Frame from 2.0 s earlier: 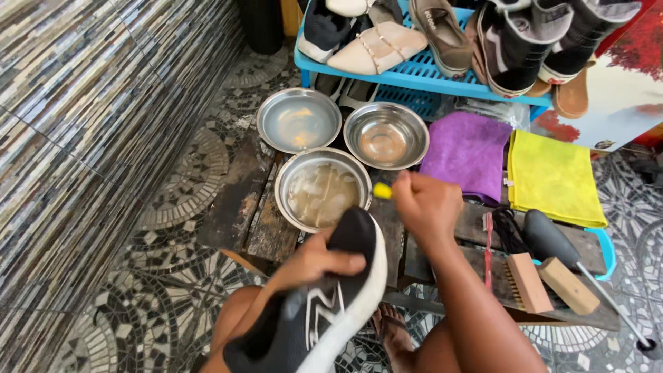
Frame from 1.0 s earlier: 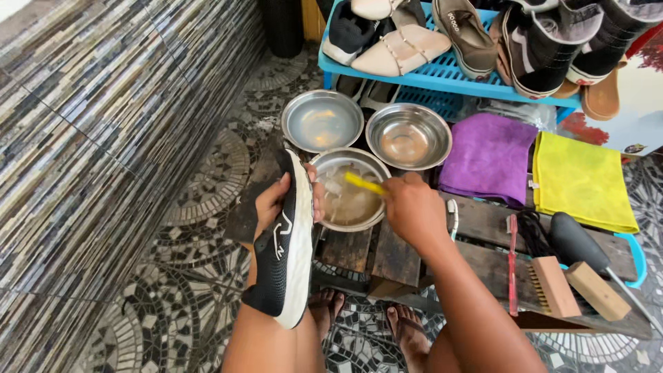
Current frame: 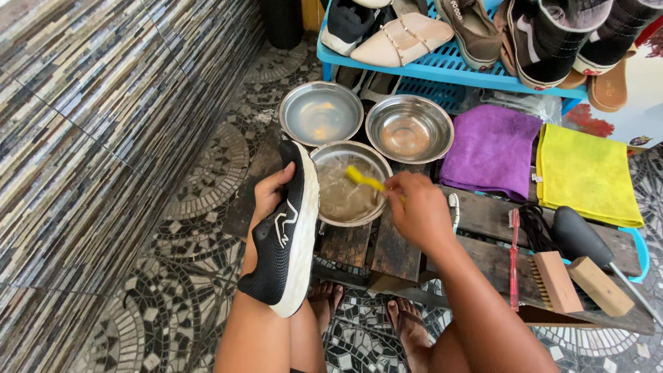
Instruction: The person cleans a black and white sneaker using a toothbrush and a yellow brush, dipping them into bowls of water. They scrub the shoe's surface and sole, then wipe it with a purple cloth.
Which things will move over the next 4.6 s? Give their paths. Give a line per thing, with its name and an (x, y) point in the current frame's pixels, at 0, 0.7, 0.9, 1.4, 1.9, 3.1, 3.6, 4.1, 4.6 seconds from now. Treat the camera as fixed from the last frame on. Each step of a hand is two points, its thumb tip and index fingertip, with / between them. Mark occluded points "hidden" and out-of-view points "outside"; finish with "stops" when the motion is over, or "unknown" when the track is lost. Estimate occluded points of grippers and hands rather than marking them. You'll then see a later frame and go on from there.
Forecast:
black and white sneaker: (287, 232) (283, 234) (281, 236) (290, 241) (343, 255) (378, 247) (362, 257) (364, 273) (382, 298)
yellow brush: (375, 184) (377, 180) (389, 174) (410, 181) (498, 221) (493, 238) stops
purple cloth: (491, 151) (491, 151) (491, 151) (491, 151) (491, 151) (480, 154) (552, 139) (428, 233) (451, 248)
left hand: (292, 169)/(301, 177) (289, 171)/(302, 179) (287, 174)/(302, 181) (306, 176)/(325, 183) (373, 193)/(394, 203) (383, 189)/(401, 193) (373, 201)/(388, 205) (382, 204)/(396, 209) (407, 249)/(414, 237)
right hand: (389, 196)/(388, 187) (390, 186)/(388, 182) (402, 184)/(399, 180) (410, 196)/(412, 192) (489, 235)/(503, 233) (495, 138)/(530, 139) (584, 100)/(604, 102) (412, 256)/(406, 226) (430, 184)/(426, 185)

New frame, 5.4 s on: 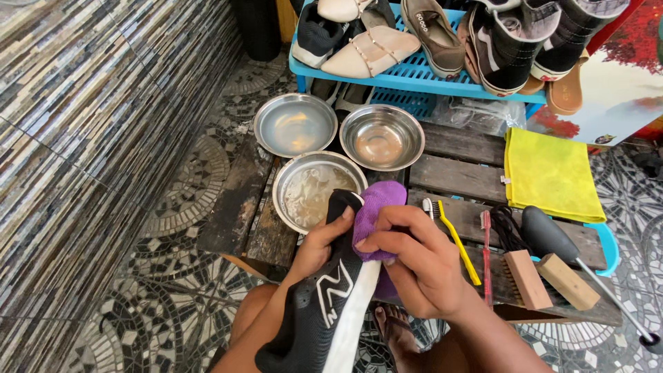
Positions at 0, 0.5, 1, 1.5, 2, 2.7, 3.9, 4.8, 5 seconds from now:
black and white sneaker: (331, 290) (324, 281) (317, 278) (330, 283) (346, 327) (324, 301) (322, 285) (401, 209) (403, 271)
purple cloth: (379, 220) (380, 241) (428, 307) (375, 298) (411, 308) (471, 246) (470, 149) stops
left hand: (350, 211)/(363, 204) (336, 201)/(351, 197) (318, 197)/(337, 186) (325, 201)/(339, 197) (384, 277)/(393, 251) (352, 237)/(371, 240) (343, 214)/(364, 219) (254, 204)/(324, 175) (306, 214)/(376, 229)
right hand: (394, 251)/(365, 244) (382, 296)/(348, 304) (454, 256)/(424, 247) (362, 260)/(378, 261) (388, 241)/(404, 237) (505, 202)/(517, 167) (428, 182)/(425, 163) (479, 237)/(502, 161) (471, 225)/(444, 182)

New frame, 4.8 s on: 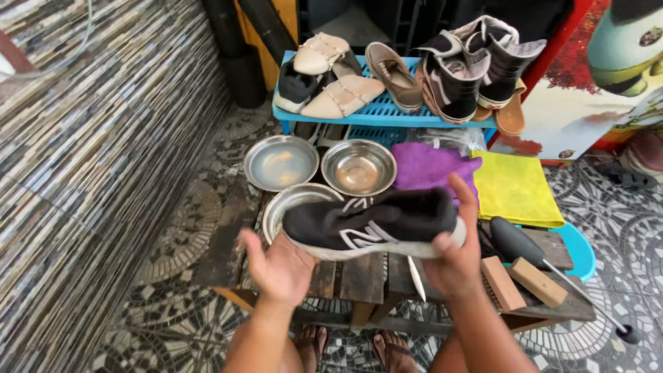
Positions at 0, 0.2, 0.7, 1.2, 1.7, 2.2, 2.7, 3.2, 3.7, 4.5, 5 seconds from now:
black and white sneaker: (373, 225) (383, 281) (327, 253) (270, 228) (252, 213) (237, 213) (236, 210) (248, 214) (280, 216) (263, 225) (282, 223)
white and teal toothbrush: (414, 274) (414, 274) (414, 274) (413, 249) (346, 207) (282, 159) (290, 163) (309, 210) (340, 223) (329, 221) (327, 216)
left hand: (245, 232)/(306, 202) (292, 238)/(357, 247) (323, 261)/(355, 232) (256, 210)/(292, 198) (228, 191)/(267, 192) (221, 193)/(257, 205) (223, 191)/(259, 205) (239, 195)/(266, 209) (284, 207)/(290, 207) (281, 222)/(277, 217) (294, 219)/(284, 213)
right hand: (436, 239)/(453, 177) (433, 232)/(410, 199) (420, 225)/(425, 217) (409, 248)/(423, 250) (373, 215)/(366, 205) (311, 160)/(312, 159) (311, 160)/(322, 164) (339, 225)/(346, 230) (360, 233)/(369, 241) (358, 235)/(354, 235) (366, 222)/(357, 221)

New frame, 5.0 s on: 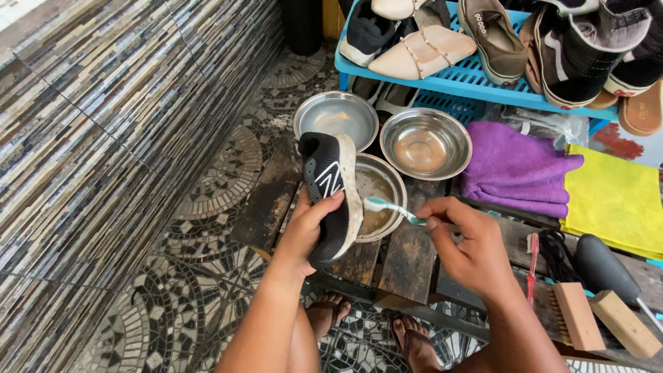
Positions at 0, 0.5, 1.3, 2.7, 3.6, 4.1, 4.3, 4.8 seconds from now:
black and white sneaker: (331, 197) (342, 200) (351, 203) (358, 208) (353, 205) (351, 201) stops
white and teal toothbrush: (406, 214) (410, 213) (405, 229) (410, 209) (410, 224) (392, 248) (389, 248) (400, 238)
left hand: (346, 195)/(335, 184) (351, 203)/(342, 181) (358, 215)/(355, 195) (360, 224)/(360, 204) (358, 218)/(355, 195) (362, 210)/(352, 188) (363, 208)/(350, 187) (358, 202)/(347, 182)
right hand: (430, 215)/(420, 211) (422, 215)/(419, 210) (416, 227)/(414, 226) (419, 212)/(418, 209) (416, 224)/(418, 220) (402, 247)/(401, 242) (398, 246)/(399, 243) (409, 236)/(409, 229)

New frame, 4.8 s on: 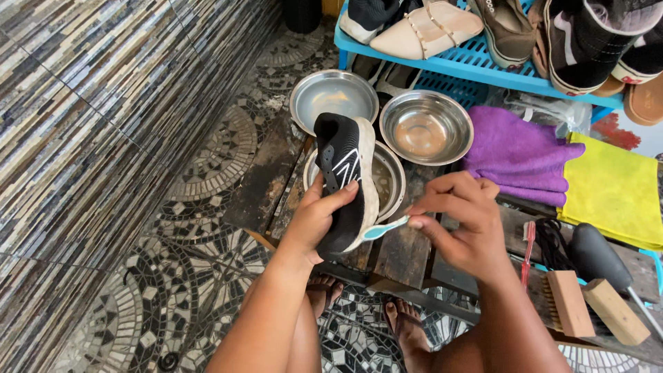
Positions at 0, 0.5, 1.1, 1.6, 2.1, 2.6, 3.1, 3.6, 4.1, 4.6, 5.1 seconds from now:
black and white sneaker: (346, 181) (349, 186) (349, 186) (353, 190) (356, 191) (354, 191) (354, 190) (354, 192) (361, 197) stops
white and teal toothbrush: (399, 223) (386, 241) (391, 235) (412, 204) (412, 202) (400, 225) (406, 209) (412, 200) (406, 213) (429, 203) (409, 204)
left hand: (356, 186)/(345, 165) (358, 188)/(346, 166) (358, 192)/(347, 167) (361, 196)/(350, 170) (362, 200)/(358, 177) (358, 199)/(356, 177) (359, 201)/(359, 180) (357, 203)/(354, 179) (367, 211)/(367, 185) (374, 197)/(373, 182) (364, 204)/(368, 193)
right hand: (408, 221)/(409, 214) (393, 240)/(396, 235) (400, 230)/(400, 226) (420, 205)/(420, 202) (421, 202)/(420, 200) (407, 225)/(406, 220) (413, 208)/(415, 205) (419, 202)/(420, 198) (417, 214)/(416, 213) (437, 204)/(439, 203) (418, 205)/(419, 205)

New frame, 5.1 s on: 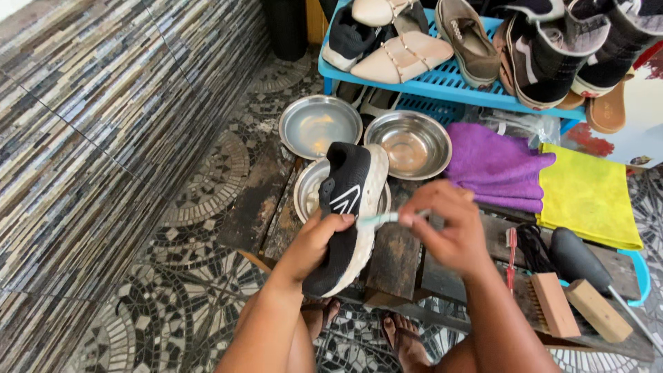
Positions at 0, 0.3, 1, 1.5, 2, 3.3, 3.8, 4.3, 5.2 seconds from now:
black and white sneaker: (348, 216) (344, 214) (340, 211) (331, 205) (327, 201) (327, 201) (329, 202) (334, 206) (340, 212)
white and teal toothbrush: (392, 217) (394, 208) (386, 229) (391, 216) (368, 251) (383, 232) (373, 250) (394, 214) (392, 215)
left hand: (350, 219)/(355, 208) (348, 219)/(351, 204) (342, 215)/(343, 203) (336, 208)/(335, 194) (333, 202)/(327, 187) (334, 200)/(326, 186) (332, 205)/(326, 189) (339, 211)/(336, 194) (344, 218)/(342, 198)
right hand: (401, 217)/(401, 217) (403, 211)/(403, 208) (394, 230)/(395, 228) (396, 218)/(396, 214) (376, 250)/(379, 245) (391, 233)/(395, 227) (379, 251)/(382, 245) (402, 216)/(405, 212) (402, 219)/(403, 213)

